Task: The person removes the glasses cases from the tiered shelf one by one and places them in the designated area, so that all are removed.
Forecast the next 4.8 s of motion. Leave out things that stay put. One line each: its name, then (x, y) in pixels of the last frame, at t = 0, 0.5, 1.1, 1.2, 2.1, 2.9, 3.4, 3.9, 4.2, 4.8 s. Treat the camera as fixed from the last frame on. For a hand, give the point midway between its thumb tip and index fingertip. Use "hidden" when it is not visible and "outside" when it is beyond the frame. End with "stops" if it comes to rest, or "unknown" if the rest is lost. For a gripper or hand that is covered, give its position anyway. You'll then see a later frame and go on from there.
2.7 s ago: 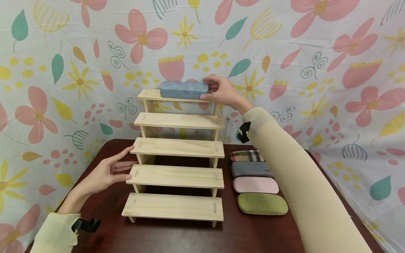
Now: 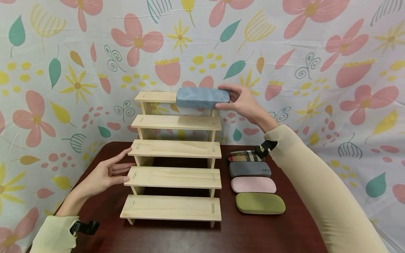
light blue glasses case: (202, 98) (213, 108) (229, 119) (231, 121) (261, 142) (281, 159) (295, 169) (303, 179) (305, 183) (306, 186)
right hand: (224, 96) (235, 106) (251, 118) (254, 120) (283, 141) (302, 159) (315, 166) (322, 176) (324, 179) (323, 184)

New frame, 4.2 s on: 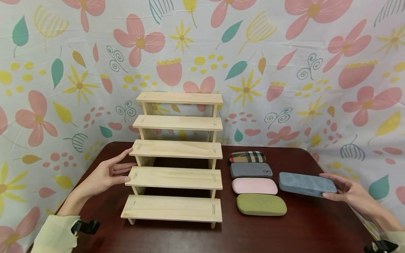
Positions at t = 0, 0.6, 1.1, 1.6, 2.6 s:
right hand: (326, 181) (325, 185) (322, 187) (321, 188) (322, 184)

